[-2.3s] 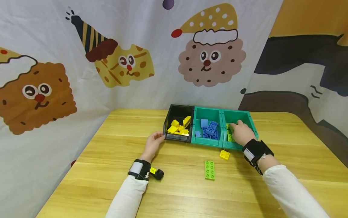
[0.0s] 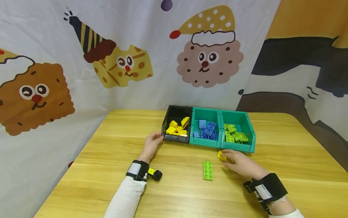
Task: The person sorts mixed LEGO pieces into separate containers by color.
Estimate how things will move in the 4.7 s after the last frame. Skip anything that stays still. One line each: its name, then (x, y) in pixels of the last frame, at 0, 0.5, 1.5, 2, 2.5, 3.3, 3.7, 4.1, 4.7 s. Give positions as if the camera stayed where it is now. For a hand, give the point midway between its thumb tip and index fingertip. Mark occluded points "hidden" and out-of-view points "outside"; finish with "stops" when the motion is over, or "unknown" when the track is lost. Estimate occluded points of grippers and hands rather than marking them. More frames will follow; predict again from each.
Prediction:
small yellow LEGO brick: (222, 156) (225, 160) (226, 162) (226, 159) (215, 139) (188, 127) (185, 128) (182, 129) hidden
right hand: (223, 161) (225, 163) (226, 167) (224, 162) (213, 141) (187, 129) (184, 130) (185, 131) (183, 136)

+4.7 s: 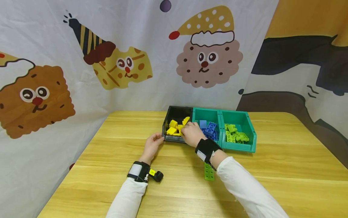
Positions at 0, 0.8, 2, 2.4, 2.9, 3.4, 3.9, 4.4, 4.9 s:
lime green 2x4 LEGO plate: (209, 171) (209, 171) (209, 171) (207, 173) (207, 175) (207, 173) (206, 172) (207, 162) (221, 144)
right hand: (184, 136) (185, 135) (201, 165) (200, 176) (201, 178) (204, 178) (204, 179) (205, 166) (219, 148)

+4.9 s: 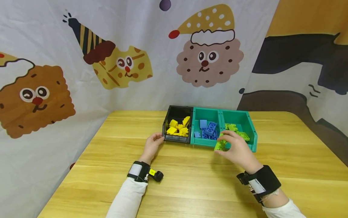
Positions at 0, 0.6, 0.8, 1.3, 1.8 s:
lime green 2x4 LEGO plate: (221, 144) (237, 129) stops
right hand: (219, 147) (235, 131) stops

